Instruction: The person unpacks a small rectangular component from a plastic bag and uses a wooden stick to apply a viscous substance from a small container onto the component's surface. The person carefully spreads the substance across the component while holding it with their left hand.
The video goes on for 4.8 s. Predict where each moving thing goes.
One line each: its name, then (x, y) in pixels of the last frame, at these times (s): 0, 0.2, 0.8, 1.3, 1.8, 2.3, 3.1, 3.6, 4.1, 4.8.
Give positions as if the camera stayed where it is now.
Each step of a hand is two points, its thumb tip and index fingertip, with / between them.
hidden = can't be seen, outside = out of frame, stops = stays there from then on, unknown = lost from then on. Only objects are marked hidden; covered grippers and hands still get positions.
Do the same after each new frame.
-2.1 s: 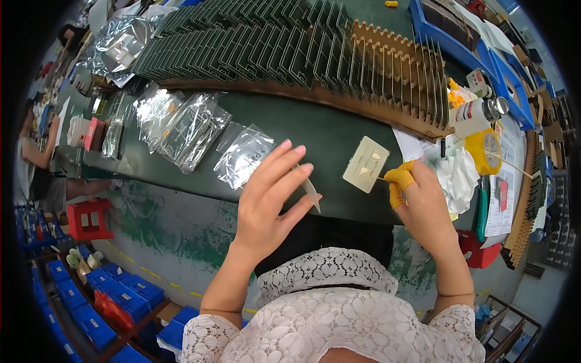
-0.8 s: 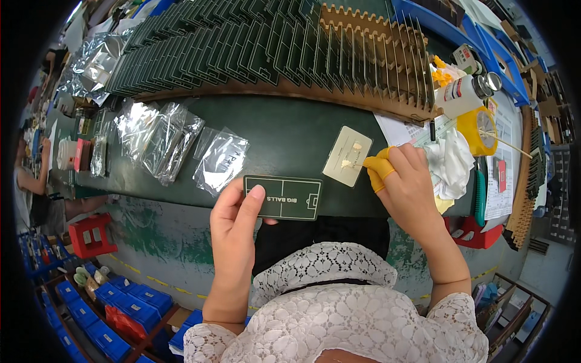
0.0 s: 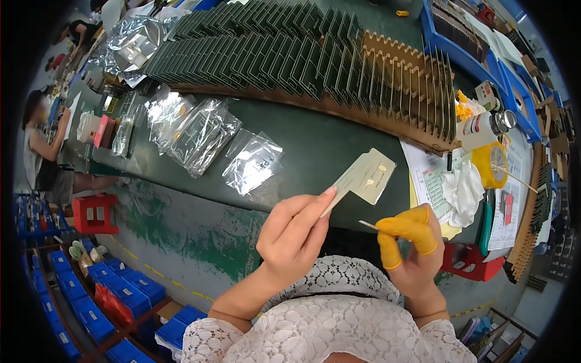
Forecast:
thin wooden stick: (370, 225) (361, 226) (348, 223) (357, 221) (354, 220) (351, 220) (348, 224) stops
left hand: (321, 206)/(328, 186) (320, 212)/(329, 193) (319, 211)/(329, 191) (322, 211)/(334, 194) stops
right hand: (377, 235)/(383, 223) (370, 239)/(375, 226) (360, 237)/(365, 221) (368, 236)/(373, 222) unknown

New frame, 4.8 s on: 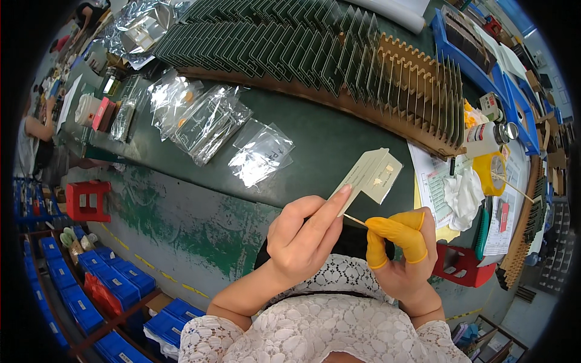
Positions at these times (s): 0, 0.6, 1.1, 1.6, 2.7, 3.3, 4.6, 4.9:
green and cream printed card: (359, 180) (346, 170) (336, 162) (322, 153) (354, 178) (355, 178) (349, 177) (349, 176)
thin wooden stick: (355, 222) (354, 221) (395, 195) (388, 189) (355, 224) hidden (351, 222) (350, 221)

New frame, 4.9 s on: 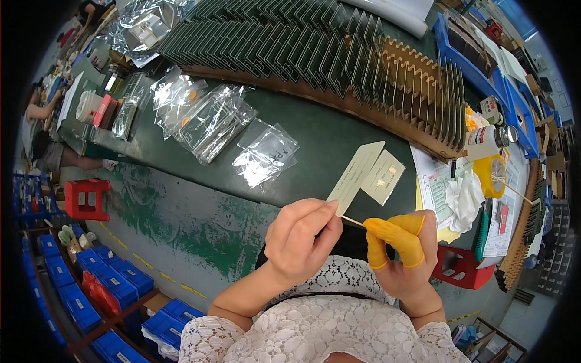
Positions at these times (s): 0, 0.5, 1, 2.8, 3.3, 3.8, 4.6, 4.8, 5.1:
green and cream printed card: (354, 177) (351, 178) (317, 181) hidden (346, 187) (343, 186) (334, 174) (336, 174) (339, 176)
thin wooden stick: (355, 221) (356, 221) (393, 189) (362, 219) (362, 220) (363, 221) (388, 191) stops
left hand: (330, 209)/(332, 205) (327, 208)/(331, 203) (302, 194)/(295, 189) unknown
right hand: (367, 238)/(372, 224) (367, 238)/(373, 223) (402, 204)/(408, 194) (373, 234)/(380, 220) (373, 234)/(380, 220) (373, 235)/(382, 220) (395, 206)/(400, 195) stops

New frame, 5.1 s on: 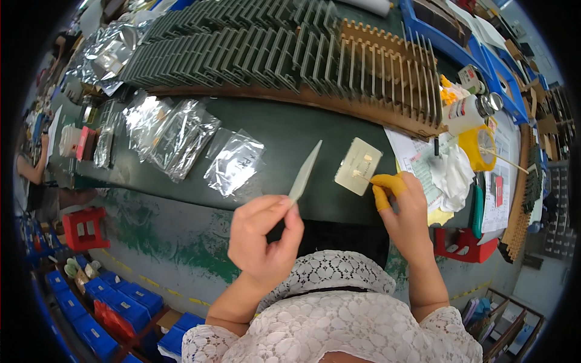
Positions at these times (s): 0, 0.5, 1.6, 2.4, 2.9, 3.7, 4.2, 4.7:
green and cream printed card: (304, 174) (311, 185) (311, 185) (312, 185) (311, 185) (310, 185) (309, 186) (283, 183)
thin wooden stick: (366, 179) (344, 212) (340, 206) (341, 208) (335, 209) (335, 208) (332, 210) (365, 180)
left hand: (295, 207)/(285, 201) (303, 213)/(301, 209) (305, 213)/(299, 208) (304, 213)/(297, 209) (304, 214)/(296, 210) (303, 214)/(296, 209) (301, 213)/(294, 210) (278, 206)/(272, 198)
right hand: (378, 195)/(380, 183) (358, 225)/(360, 212) (353, 222)/(358, 207) (351, 225)/(357, 209) (349, 227)/(353, 210) (349, 225)/(354, 209) (348, 226)/(351, 212) (377, 198)/(379, 185)

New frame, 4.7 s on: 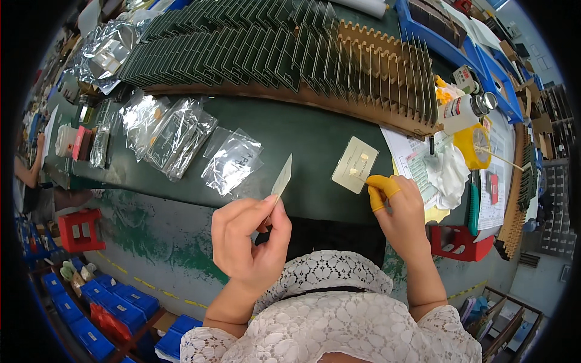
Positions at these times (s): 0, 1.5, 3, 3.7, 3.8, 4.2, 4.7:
green and cream printed card: (281, 181) (305, 196) hidden (303, 196) (301, 194) (300, 195) (300, 204)
thin wooden stick: (361, 179) (339, 201) (339, 196) (336, 202) (338, 199) (333, 205) (355, 203)
left hand: (276, 204)/(271, 195) (299, 214)/(302, 210) unknown
right hand: (374, 196)/(376, 183) (353, 216)/(358, 202) (353, 213)/(359, 196) (351, 219)/(356, 204) (352, 218)/(357, 202) (349, 220)/(351, 205) (362, 217)/(368, 202)

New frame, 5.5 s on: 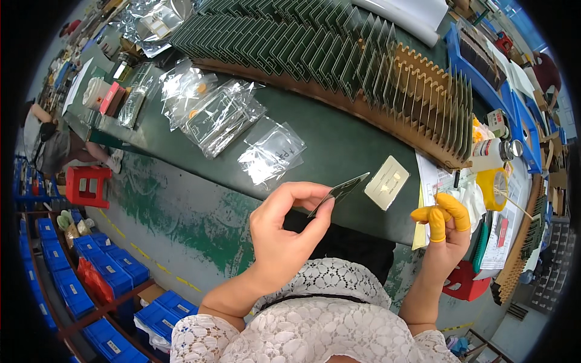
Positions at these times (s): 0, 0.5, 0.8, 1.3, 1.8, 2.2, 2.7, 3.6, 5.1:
thin wooden stick: (403, 208) (411, 204) (395, 196) (390, 195) (374, 232) (363, 227) (361, 224) stops
left hand: (327, 205)/(322, 192) (329, 210)/(328, 201) (315, 200)/(310, 196) (320, 202)/(317, 199) (331, 211)/(332, 209) (330, 214)/(330, 211) (329, 213)/(329, 210) (325, 213)/(328, 213) unknown
right hand: (432, 214)/(438, 195) (410, 213)/(421, 203) (402, 214)/(409, 203) (399, 211)/(405, 203) (380, 243)/(393, 231) (369, 244)/(383, 232) (369, 240)/(382, 227) (369, 241)/(382, 227) (366, 239)/(379, 223)

